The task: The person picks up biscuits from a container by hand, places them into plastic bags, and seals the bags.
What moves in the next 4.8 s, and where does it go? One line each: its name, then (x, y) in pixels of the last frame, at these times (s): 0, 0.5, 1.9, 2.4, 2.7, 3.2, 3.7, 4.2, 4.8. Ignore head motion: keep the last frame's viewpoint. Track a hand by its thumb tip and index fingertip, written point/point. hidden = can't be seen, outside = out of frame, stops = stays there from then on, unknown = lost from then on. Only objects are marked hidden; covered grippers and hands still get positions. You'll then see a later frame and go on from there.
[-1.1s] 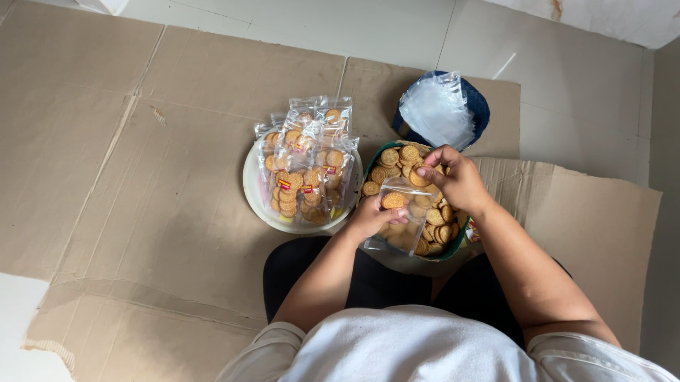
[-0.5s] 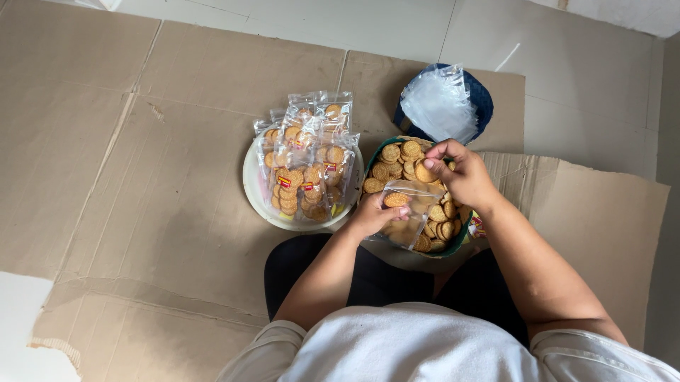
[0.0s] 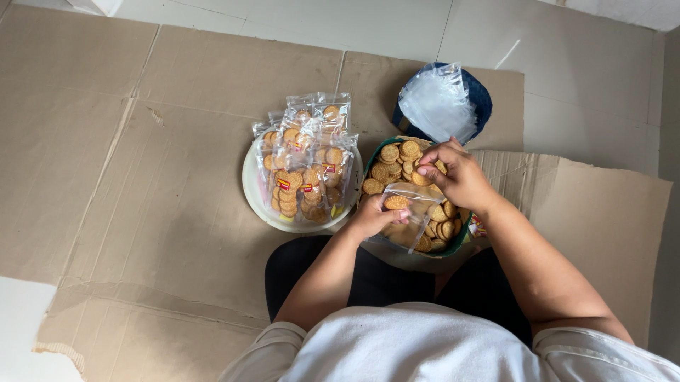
round golden biscuit: (422, 176) (420, 178) (417, 199) (415, 196) (415, 194) (416, 202) (414, 207) (412, 207) (404, 201)
left hand: (409, 214)/(407, 209) (409, 213)/(407, 211) (408, 209)/(405, 199) (404, 207)/(402, 200) (403, 203)/(401, 194) (406, 208)/(405, 194) (411, 214)/(405, 198) (405, 214)/(404, 193) (400, 207)/(397, 181)
right hand: (418, 173)/(423, 166) (418, 177)/(423, 172) (418, 207)/(414, 194) (414, 203)/(412, 197) (408, 189)/(410, 184) (413, 199)/(413, 190) (412, 204)/(403, 199) (416, 197)/(412, 195) (424, 180)/(421, 172)

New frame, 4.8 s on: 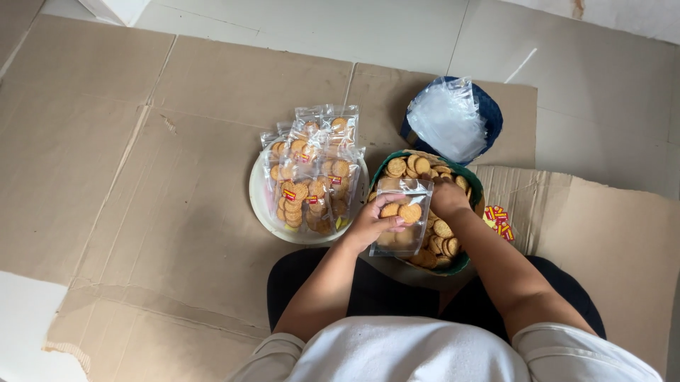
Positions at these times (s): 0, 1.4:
right hand: (432, 193)/(428, 184) (415, 192)/(415, 188)

